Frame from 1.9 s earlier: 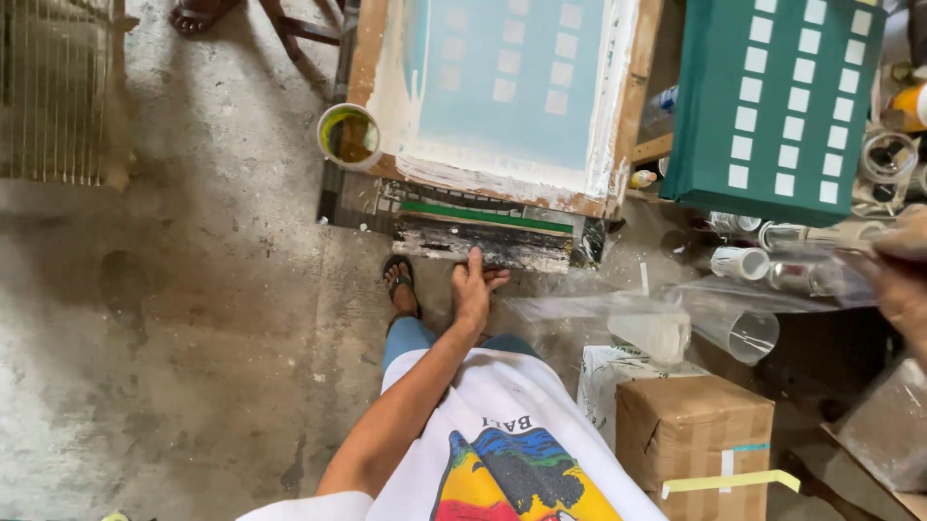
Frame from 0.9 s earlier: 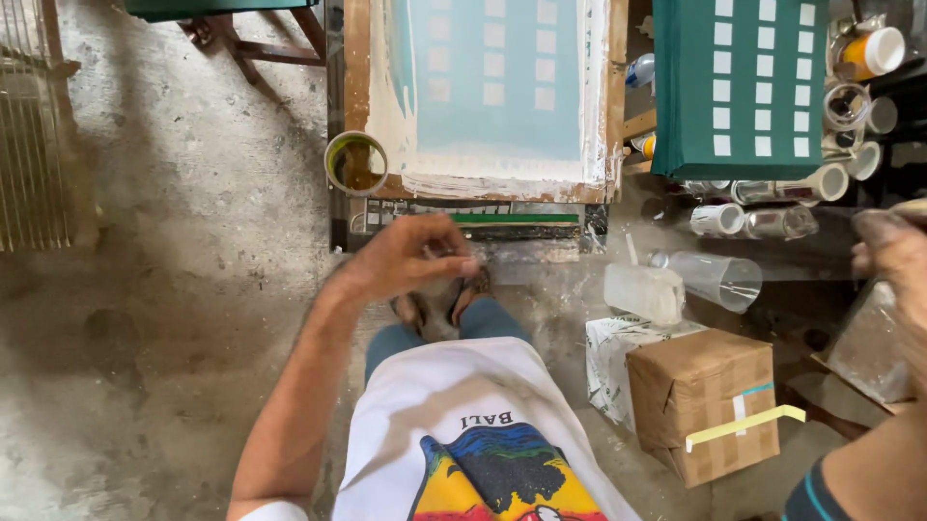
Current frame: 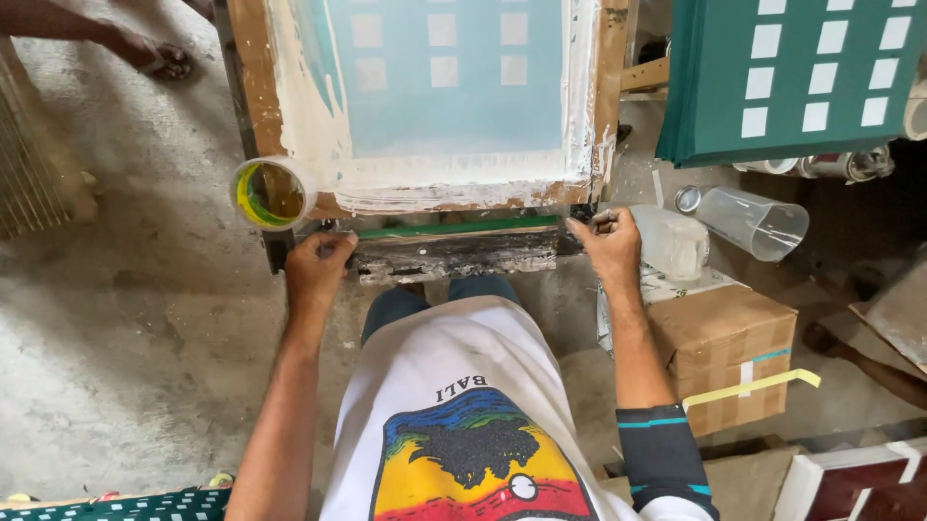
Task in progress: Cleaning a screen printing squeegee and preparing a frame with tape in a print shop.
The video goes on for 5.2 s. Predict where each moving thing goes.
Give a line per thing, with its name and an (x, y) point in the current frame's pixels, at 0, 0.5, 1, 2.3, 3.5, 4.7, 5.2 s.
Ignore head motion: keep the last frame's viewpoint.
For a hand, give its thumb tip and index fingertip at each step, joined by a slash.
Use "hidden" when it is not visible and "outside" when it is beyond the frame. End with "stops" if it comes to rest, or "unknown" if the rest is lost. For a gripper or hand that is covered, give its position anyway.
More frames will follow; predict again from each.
right hand: (572, 223)/(596, 223) (582, 237)/(604, 221) (584, 239)/(596, 236) (573, 224)/(586, 223) (579, 229)/(595, 223) (571, 231)/(588, 230) (580, 233)/(599, 231)

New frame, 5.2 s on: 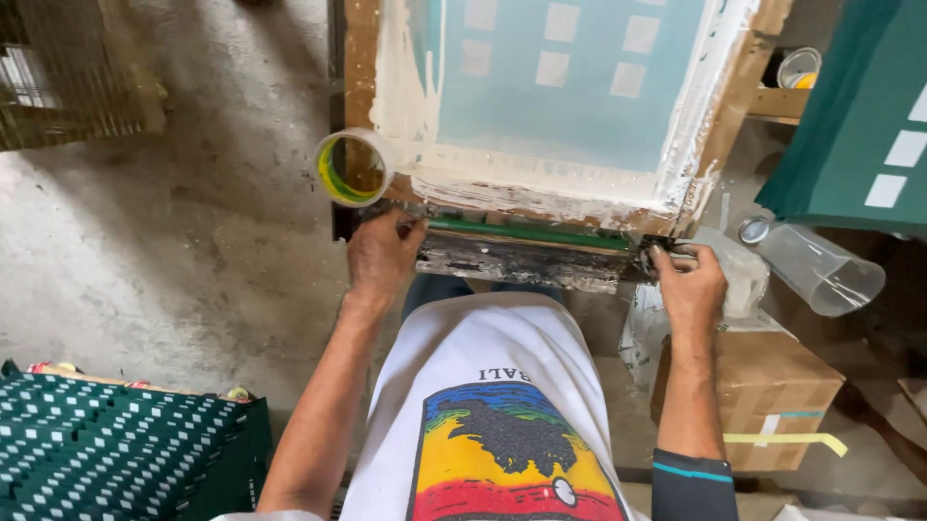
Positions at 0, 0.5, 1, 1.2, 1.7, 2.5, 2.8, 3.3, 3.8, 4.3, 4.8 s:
squeegee with green blade: (524, 255) (524, 255) (524, 255) (524, 255) (524, 255) (526, 248) (527, 244) (540, 257) (500, 334) (482, 366) (502, 342)
strip of clear tape: (533, 247) (505, 243) (506, 262) (509, 266) (503, 258) (519, 247) (522, 242) (535, 257) (495, 339) (476, 373) (497, 349)
left hand: (424, 224)/(411, 223) (427, 220)/(402, 208) (442, 282)/(410, 268) (449, 281)/(421, 267) (441, 276)/(416, 263) (444, 264)/(421, 255) (465, 259)/(458, 251) (502, 276)/(488, 283) (472, 370)/(465, 352) (458, 416)/(453, 390) (465, 391)/(476, 384)
right hand: (653, 252)/(674, 253) (593, 254)/(592, 241) (487, 257)/(483, 246) (456, 250)/(454, 241) (496, 259)/(491, 246) (650, 269)/(649, 244) (676, 255)/(674, 237) (687, 263)/(689, 249) (640, 309)/(649, 279) (625, 313)/(612, 285) (649, 322)/(614, 305)

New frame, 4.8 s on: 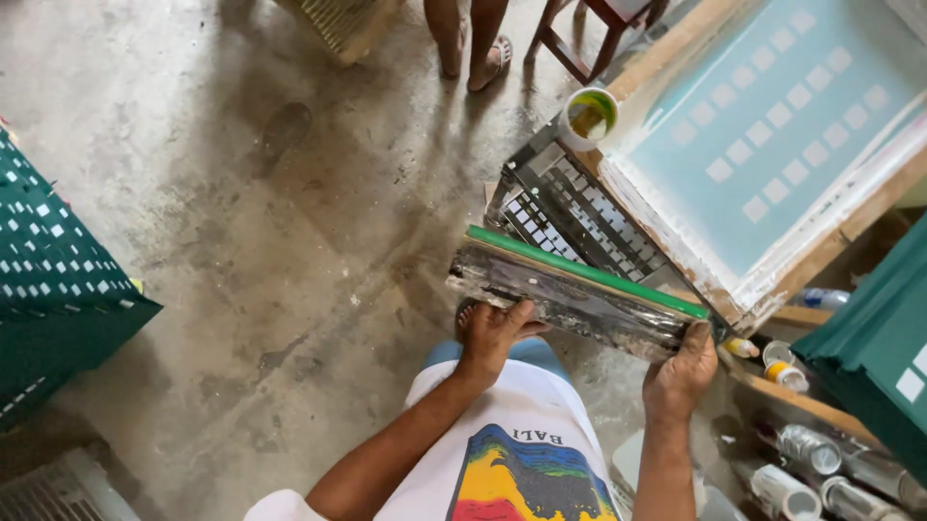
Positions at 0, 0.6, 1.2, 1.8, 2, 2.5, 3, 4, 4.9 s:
squeegee with green blade: (577, 294) (596, 293) (613, 312) (616, 300) (627, 297) (636, 287) (639, 293) (600, 298) (618, 289)
left hand: (525, 307)/(527, 316) (534, 272)/(505, 228) (516, 242)/(521, 230) (509, 245)/(520, 244) (509, 263)/(519, 245) (504, 276)/(506, 258) (491, 270)/(514, 262) (564, 280)/(596, 317) (585, 305)/(600, 273)
right hand: (708, 327)/(683, 309) (705, 356)/(675, 357) (748, 379)/(711, 372) (673, 329)/(669, 324) (663, 326)/(673, 318) (666, 320)/(671, 311) (704, 314)/(690, 303) (624, 269)/(694, 244) (695, 238)/(691, 235)

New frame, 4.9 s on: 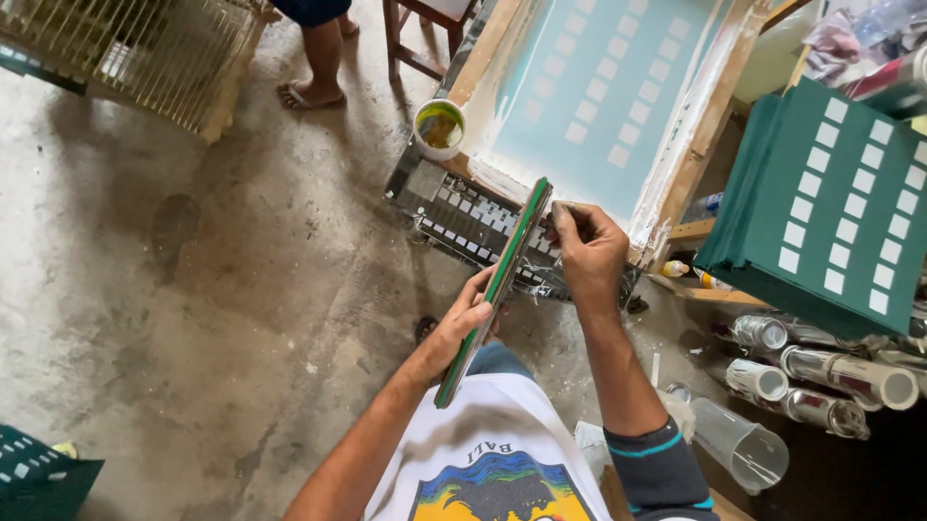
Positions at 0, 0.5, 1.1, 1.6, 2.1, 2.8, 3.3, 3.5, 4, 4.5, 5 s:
squeegee with green blade: (495, 289) (499, 303) (496, 298) (484, 274) (464, 252) (440, 249) (434, 251) (429, 246) (450, 247) (459, 283) (450, 312)
left hand: (489, 309)/(499, 272) (502, 324)/(497, 271) (497, 316)/(487, 266) (474, 282)/(478, 254) (452, 261)/(456, 236) (406, 253)/(454, 254) (406, 255)/(449, 244) (404, 256)/(445, 245) (430, 262)/(442, 227) (444, 284)/(456, 246) (433, 306)/(459, 288)
right hand: (562, 212)/(559, 210) (560, 208)/(558, 210) (524, 255)/(527, 264) (490, 310)/(495, 320) (484, 354)/(492, 362) (492, 383)/(495, 380) (466, 368)/(475, 368) (467, 364)/(476, 364) (466, 330)/(474, 338) (473, 258)/(478, 265) (494, 167)/(488, 168)

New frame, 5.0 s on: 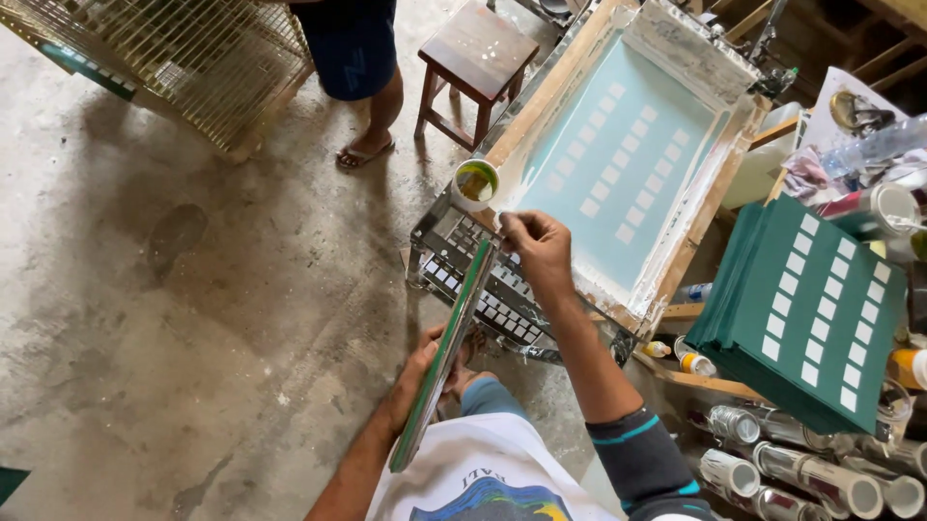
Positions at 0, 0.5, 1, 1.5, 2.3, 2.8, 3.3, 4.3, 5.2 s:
squeegee with green blade: (445, 355) (430, 368) (425, 344) (428, 329) (400, 299) (465, 330) (482, 334) (412, 263) (452, 294)
left hand: (431, 345)/(455, 334) (409, 352)/(468, 373) (404, 332)/(459, 350) (416, 306)/(452, 294) (376, 291)/(420, 276) (461, 303)/(480, 295) (487, 314)/(497, 299) (391, 279)/(422, 261) (434, 313)/(438, 269)
right hand: (505, 229)/(500, 230) (479, 255)/(465, 248) (471, 272)/(481, 228) (409, 404)/(413, 339) (401, 410)/(388, 385) (430, 389)/(409, 378) (433, 405)/(411, 397) (450, 408)/(454, 406) (466, 375)/(473, 381)

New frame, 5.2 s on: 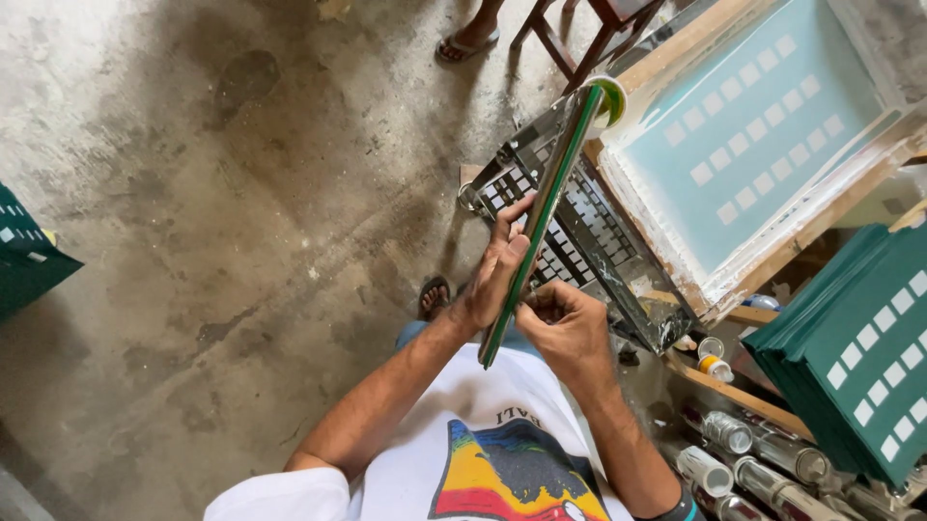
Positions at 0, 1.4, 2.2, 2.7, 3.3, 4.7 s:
squeegee with green blade: (540, 224) (494, 279) (497, 240) (474, 198) (478, 236) (596, 260)
left hand: (519, 237)/(531, 195) (478, 265)/(521, 286) (472, 221)/(514, 252) (450, 186)/(499, 195) (383, 223)/(420, 226) (553, 186)/(557, 167)
right hand: (523, 310)/(529, 318) (592, 172)/(571, 163) (490, 232)/(531, 176) (458, 334)/(478, 279) (568, 285)/(562, 266) (630, 320)/(638, 327)

